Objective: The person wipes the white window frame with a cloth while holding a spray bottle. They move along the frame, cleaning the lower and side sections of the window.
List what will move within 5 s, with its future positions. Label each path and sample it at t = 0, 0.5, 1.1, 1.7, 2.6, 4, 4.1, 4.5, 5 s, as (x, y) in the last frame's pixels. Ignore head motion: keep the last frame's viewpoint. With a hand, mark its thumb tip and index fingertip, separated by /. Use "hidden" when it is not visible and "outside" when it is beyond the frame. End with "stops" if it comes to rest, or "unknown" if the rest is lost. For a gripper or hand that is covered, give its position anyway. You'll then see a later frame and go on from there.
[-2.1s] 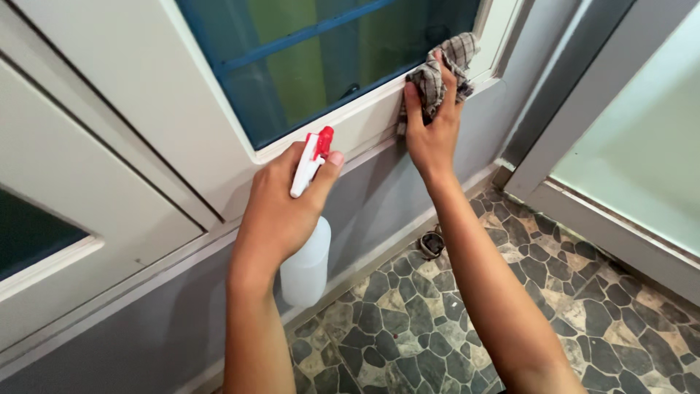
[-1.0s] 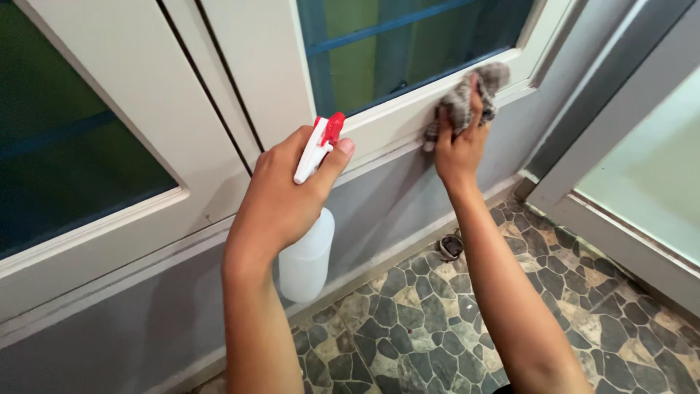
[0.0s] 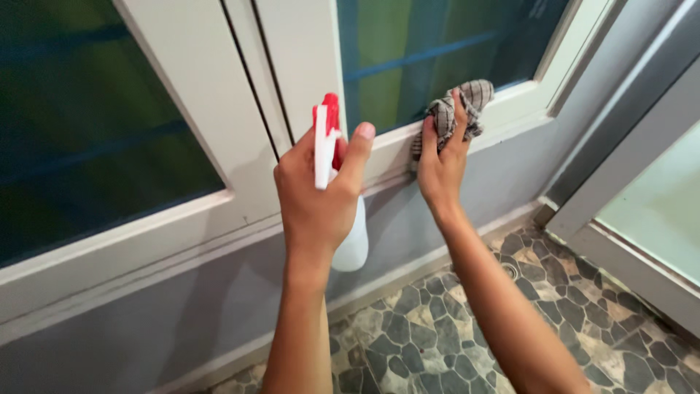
white spray bottle with red nozzle: (342, 195) (316, 164) (247, 171) (312, 196) (226, 180) (230, 179) (231, 178) (236, 191) (213, 195)
gray checkered cloth: (456, 115) outside outside (386, 113) outside (315, 110) (326, 109) (250, 8) (271, 63)
left hand: (365, 126)/(348, 146) (327, 92)/(313, 122) (277, 97)/(274, 85) (368, 155)/(345, 173) (234, 92)/(226, 115) (240, 89)/(242, 101) (243, 89)/(244, 101) (256, 95)/(253, 110) (204, 98)/(207, 116)
right hand: (425, 120)/(452, 89) outside (395, 62)/(390, 16) (435, 96)/(387, 65) (287, 30)/outside (321, 142)/(296, 128) (341, 137)/(319, 117) (264, 72)/(220, 22) (287, 124)/(256, 93)

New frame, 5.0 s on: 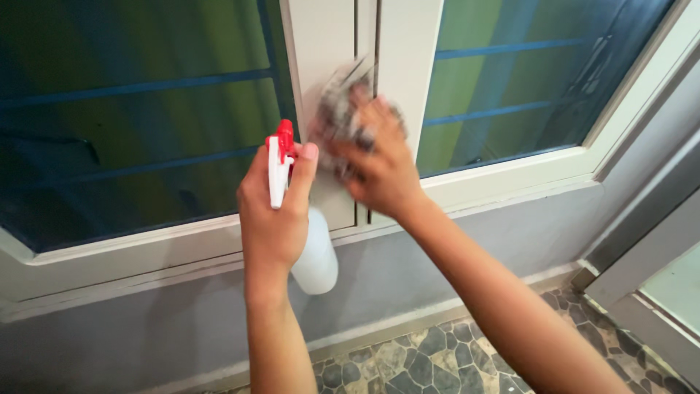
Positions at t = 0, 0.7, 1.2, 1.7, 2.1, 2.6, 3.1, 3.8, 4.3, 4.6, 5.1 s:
white spray bottle with red nozzle: (303, 217) (353, 230) (390, 231) (432, 234) (450, 230) (481, 218) (486, 213) (491, 206) (538, 127) (593, 83) outside
gray checkered cloth: (350, 118) (479, 191) (473, 193) (512, 193) (537, 168) (576, 160) (568, 163) (577, 154) (655, 79) (654, 69) outside
left hand: (312, 147)/(306, 158) (383, 168)/(371, 179) (428, 177)/(413, 185) (474, 189)/(456, 189) (490, 196)/(470, 195) (517, 193)/(499, 191) (518, 189)/(503, 184) (526, 178)/(511, 175) (596, 96)/(570, 93) (663, 46)/(633, 43) outside
right hand: (354, 165)/(336, 140) (459, 201)/(477, 175) (453, 195)/(481, 176) (492, 186)/(525, 172) (520, 172)/(544, 153) (561, 158)/(586, 146) (551, 160)/(579, 142) (574, 140)/(606, 135) (640, 73)/(682, 50) (635, 73)/(677, 34) outside

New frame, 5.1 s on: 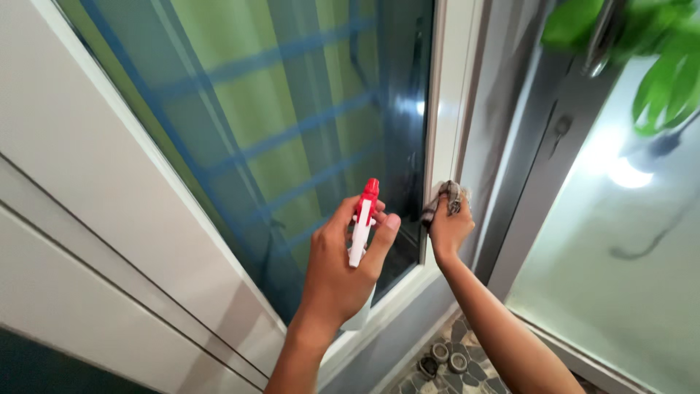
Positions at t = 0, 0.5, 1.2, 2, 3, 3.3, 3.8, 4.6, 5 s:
white spray bottle with red nozzle: (360, 259) (232, 187) outside hidden hidden hidden outside hidden hidden
gray checkered cloth: (446, 201) (429, 130) outside outside outside outside outside outside outside
left hand: (396, 223)/(382, 212) (300, 79)/(296, 92) unknown
right hand: (443, 191)/(452, 182) (426, 119)/(435, 120) outside outside outside outside outside outside outside

